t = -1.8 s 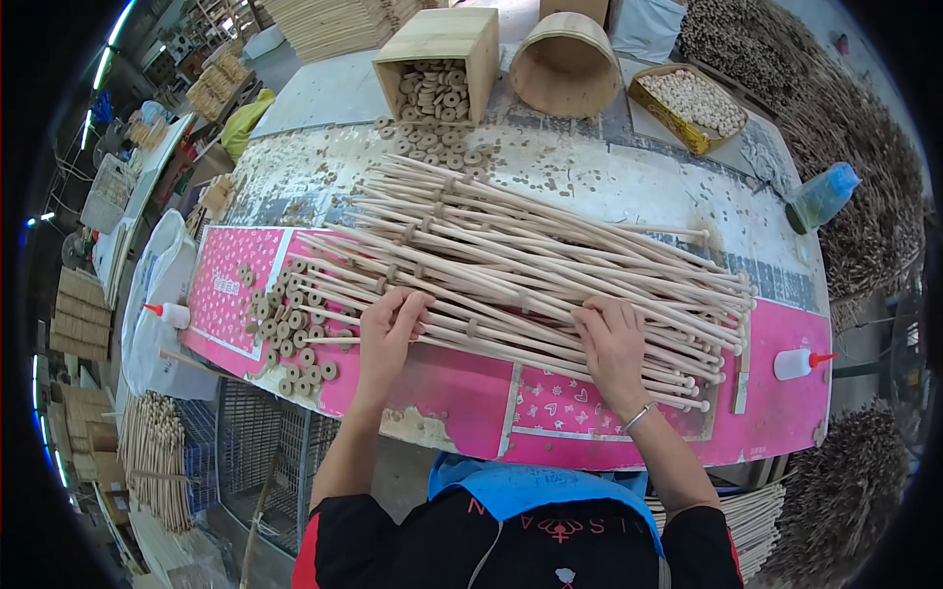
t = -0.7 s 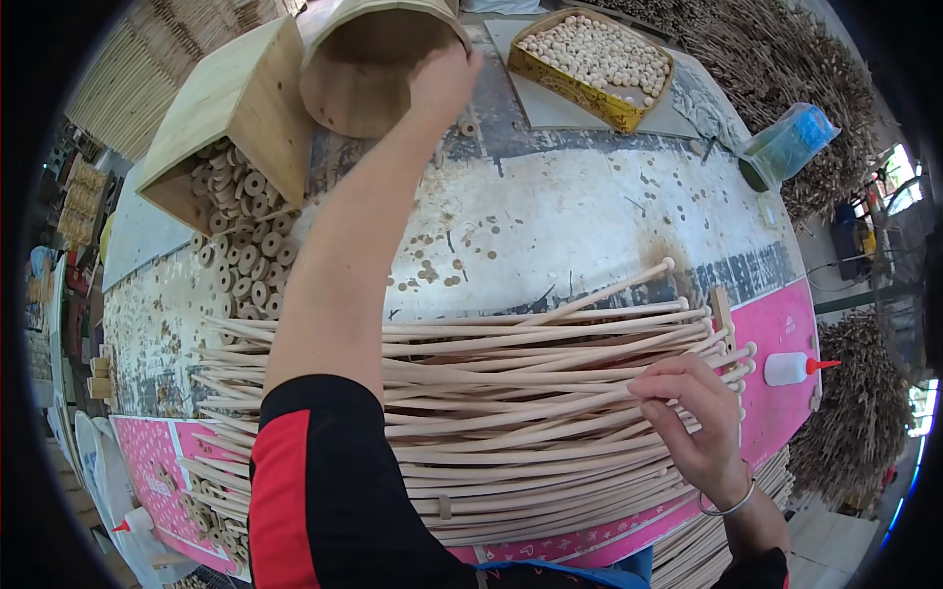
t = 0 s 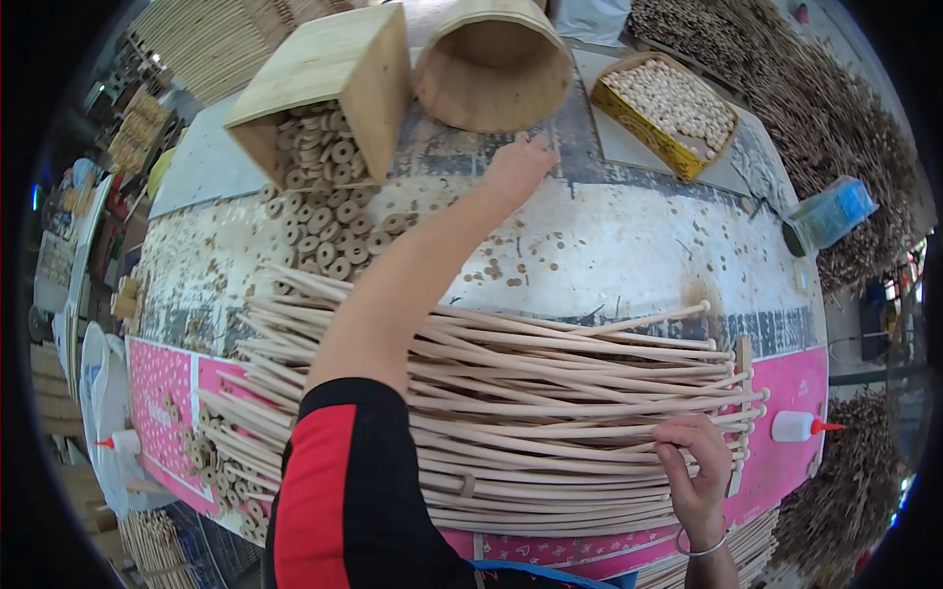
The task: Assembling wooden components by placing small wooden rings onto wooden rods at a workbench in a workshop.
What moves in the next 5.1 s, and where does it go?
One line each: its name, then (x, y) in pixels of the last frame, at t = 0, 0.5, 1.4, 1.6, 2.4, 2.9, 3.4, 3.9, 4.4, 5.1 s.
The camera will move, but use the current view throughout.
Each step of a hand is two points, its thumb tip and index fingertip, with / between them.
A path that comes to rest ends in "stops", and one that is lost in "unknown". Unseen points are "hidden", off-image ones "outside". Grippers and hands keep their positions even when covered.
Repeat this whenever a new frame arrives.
plain wooden rod: hidden hidden hidden hidden hidden (465, 221) (489, 204) stops
small wooden ring: hidden hidden hidden hidden hidden hidden hidden hidden (619, 440) (585, 502)
large pile of ball-tipped wooden rods: (508, 361) (508, 361) (478, 338) (481, 353) (477, 340) (492, 302) stops
left hand: (527, 168)/(542, 161) (369, 213)/(374, 224) (358, 270)/(388, 250) (311, 229)/(340, 210) (251, 228)/(258, 214) (383, 251)/(413, 235) (288, 249)/(300, 230) (497, 377)/(520, 376) (640, 428)/(636, 417) (606, 483)/(606, 476)
right hand: (664, 446)/(660, 433) (668, 459)/(668, 453) (554, 306)/(545, 265) (556, 336)/(544, 311) (563, 334)/(550, 308) (619, 369)/(600, 331) (791, 493)/(793, 474) outside (671, 559)/(676, 566) (679, 549)/(679, 551)

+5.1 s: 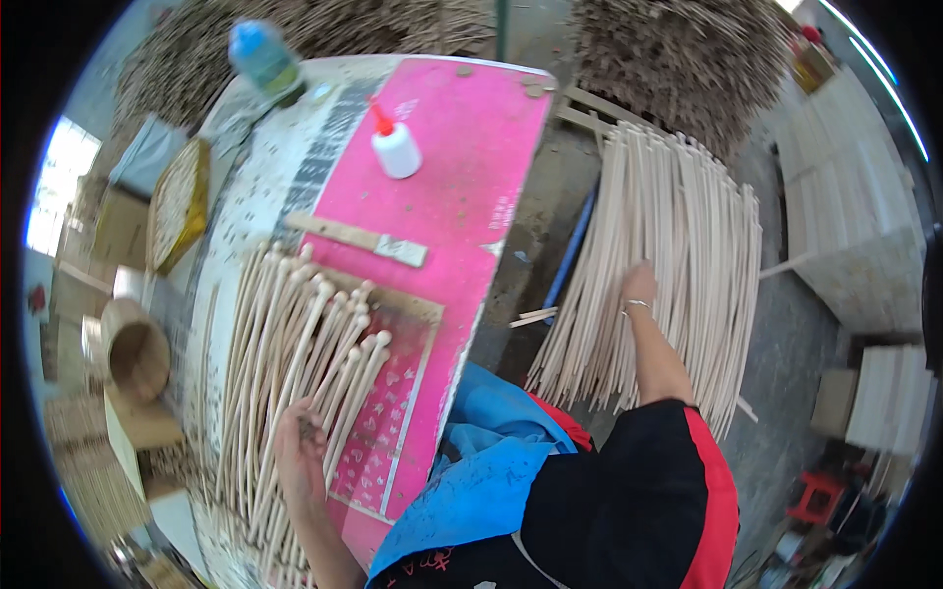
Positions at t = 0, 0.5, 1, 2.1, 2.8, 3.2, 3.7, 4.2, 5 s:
pair of wooden rods: hidden (633, 280) (430, 396) (315, 394) (307, 443) (270, 436) (296, 447) (291, 478) (285, 488)
small wooden ring: (306, 427) hidden hidden (247, 487) (245, 481) (292, 452) (329, 427) stops
small wooden ring: hidden hidden hidden (260, 499) (260, 498) (246, 511) (232, 524) (229, 518) (225, 526)
left hand: (285, 413)/(304, 401) (490, 353)/(487, 325) (416, 464)/(396, 459) (237, 491)/(232, 471) (236, 496)/(236, 471) (282, 459)/(290, 434) (226, 533)/(211, 522) (227, 521)/(214, 514) (224, 518)/(211, 537)
right hand: (631, 270)/(637, 269) (697, 191)/(677, 194) (523, 319)/(522, 310) (447, 400)/(438, 395) (449, 410)/(444, 406) (372, 426)/(362, 417) (390, 423)/(350, 420) (390, 421)/(352, 426) (379, 426)/(357, 417)

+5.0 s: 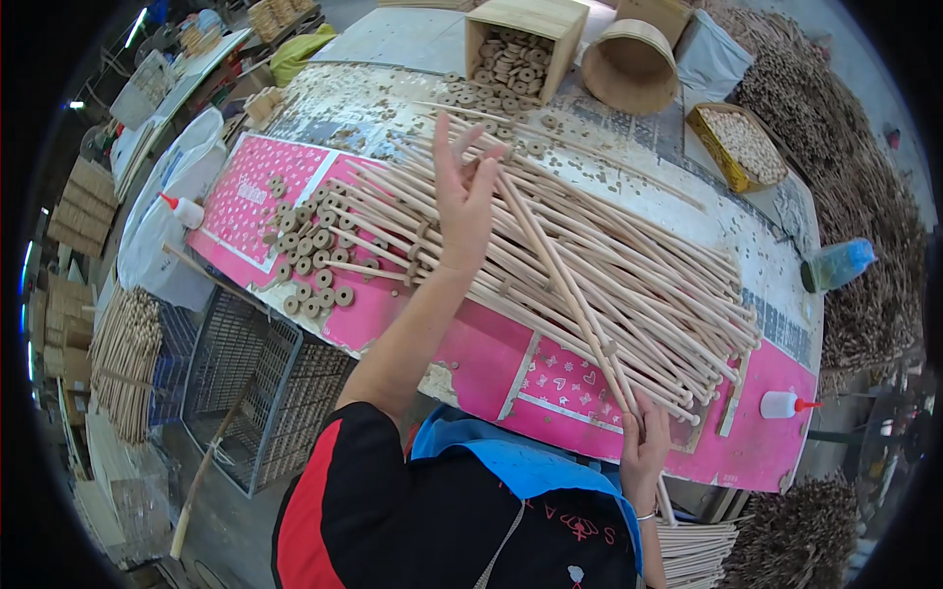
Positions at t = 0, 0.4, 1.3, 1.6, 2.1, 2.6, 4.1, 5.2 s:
pair of wooden rods: (575, 302) (590, 281) hidden hidden hidden hidden hidden hidden
small wooden ring: (609, 349) (630, 325) hidden hidden hidden hidden hidden hidden
small wooden ring: (474, 156) (490, 195) hidden hidden hidden hidden hidden hidden
large pile of ball-tipped wooden rods: (575, 224) (575, 224) (595, 221) (570, 209) (564, 186) (590, 197) (607, 167) (609, 170)
left hand: (493, 163)/(446, 118) (508, 185)/(444, 148) (564, 241)/(595, 189) (565, 239)/(609, 183) (575, 212)/(599, 172) (560, 231)/(566, 222) (533, 235)/(555, 203) (538, 168)/(585, 158)
right hand: (631, 414)/(639, 391) (645, 392)/(649, 397) (624, 254)/(640, 206) (628, 265)/(632, 194) (640, 242)/(636, 173) (639, 210)/(634, 163) (628, 270)/(617, 220) (556, 252)/(576, 221)

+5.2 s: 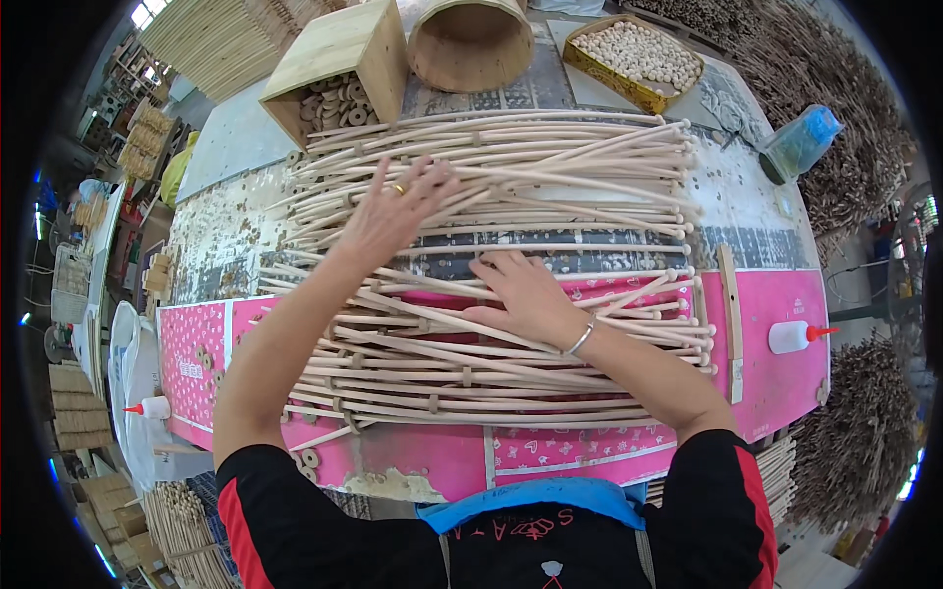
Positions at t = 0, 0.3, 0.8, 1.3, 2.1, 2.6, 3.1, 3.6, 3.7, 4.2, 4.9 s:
bundle of ball-tipped wooden rods: (486, 346) (485, 367) (489, 366) (489, 366) (488, 362) (520, 368) (526, 363) (514, 378) (516, 378) (535, 355) (540, 342)
left hand: (413, 219)/(455, 182) (401, 207)/(459, 177) (423, 250)/(451, 187) (423, 231)/(452, 179) (454, 274)/(474, 221) (482, 439)/(531, 354) (481, 400)/(547, 341) (470, 392)/(534, 354) (470, 388)/(533, 347) (469, 369)/(533, 313) (466, 368)/(550, 300)
right hand: (468, 315)/(476, 262) (478, 353)/(456, 331) (555, 237)/(557, 205) (550, 204)/(553, 189) (616, 350)/(625, 308) (580, 429)/(596, 375) (607, 393)/(610, 337) (614, 399)/(608, 368) (616, 398)/(610, 369) (630, 367)/(635, 349) (571, 415)/(583, 370)

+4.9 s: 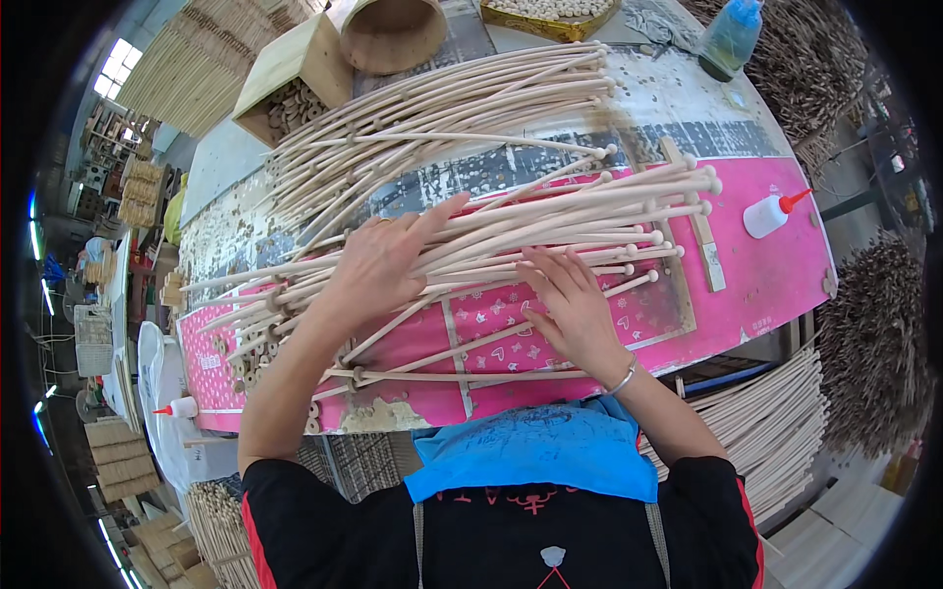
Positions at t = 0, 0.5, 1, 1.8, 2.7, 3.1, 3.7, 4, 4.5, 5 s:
bundle of ball-tipped wooden rods: (471, 240) (400, 87) (398, 105) (424, 57) (423, 85) stops
small bunch of ball-tipped wooden rods: (471, 306) (471, 306) (471, 306) (471, 306) (471, 306) (471, 306) (455, 281) (453, 290) (465, 283) (469, 286)
left hand: (409, 273)/(460, 194) (354, 169)/(377, 61) (359, 166)/(404, 72) (403, 80)/(429, 25) (393, 197)/(384, 122) (365, 166)/(357, 113) (437, 247)/(438, 183) (435, 283)/(434, 224) (358, 175)/(367, 180) (437, 274)/(441, 226)
right hand: (529, 315)/(523, 263) (545, 282)/(524, 262) (561, 282)/(515, 259) (557, 277)/(538, 250) (515, 172)/(505, 162) (539, 93)/(537, 93) (535, 329)/(514, 256) (534, 372)/(523, 304) (544, 341)/(533, 288) (556, 328)/(534, 308)

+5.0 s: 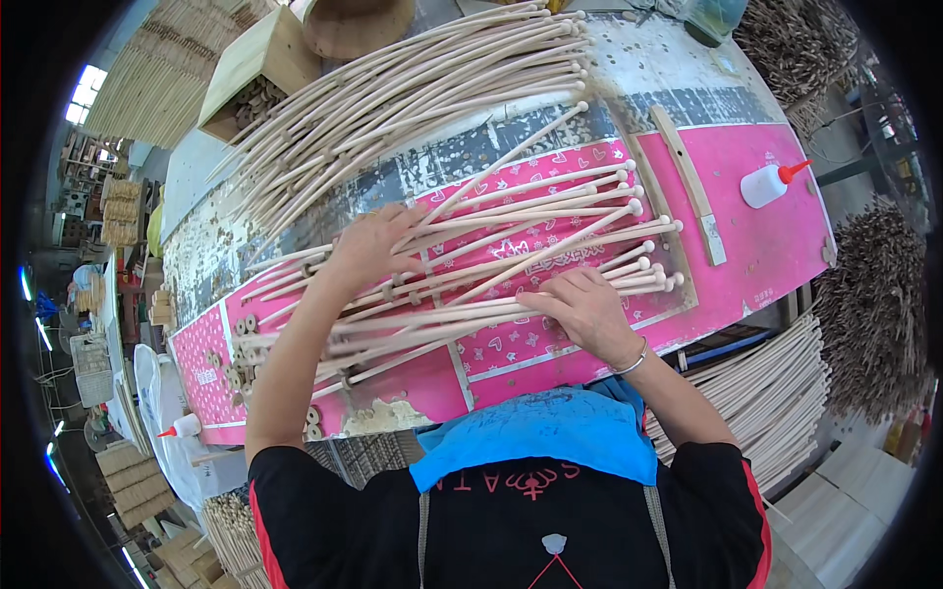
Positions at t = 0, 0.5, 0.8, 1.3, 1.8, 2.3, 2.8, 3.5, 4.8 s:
small bunch of ball-tipped wooden rods: (457, 277) (477, 270) (483, 271) (482, 255) (485, 250) (488, 254) (496, 250) (502, 242) (506, 230)
left hand: (422, 265)/(422, 215) (419, 260)/(441, 220) (421, 223)/(430, 196) (441, 180)/(445, 173) (467, 174)/(469, 166) (445, 244)/(455, 216) (489, 210)/(502, 196) (498, 226)/(522, 207) (457, 170)/(470, 147)
right hand: (552, 312)/(527, 294) (565, 306)/(554, 278) (566, 314)/(552, 283) (567, 317)/(555, 282) (570, 312)/(557, 282) (619, 214)/(615, 190) (632, 215)/(631, 207) (644, 210)/(640, 202) (645, 149)/(639, 132)

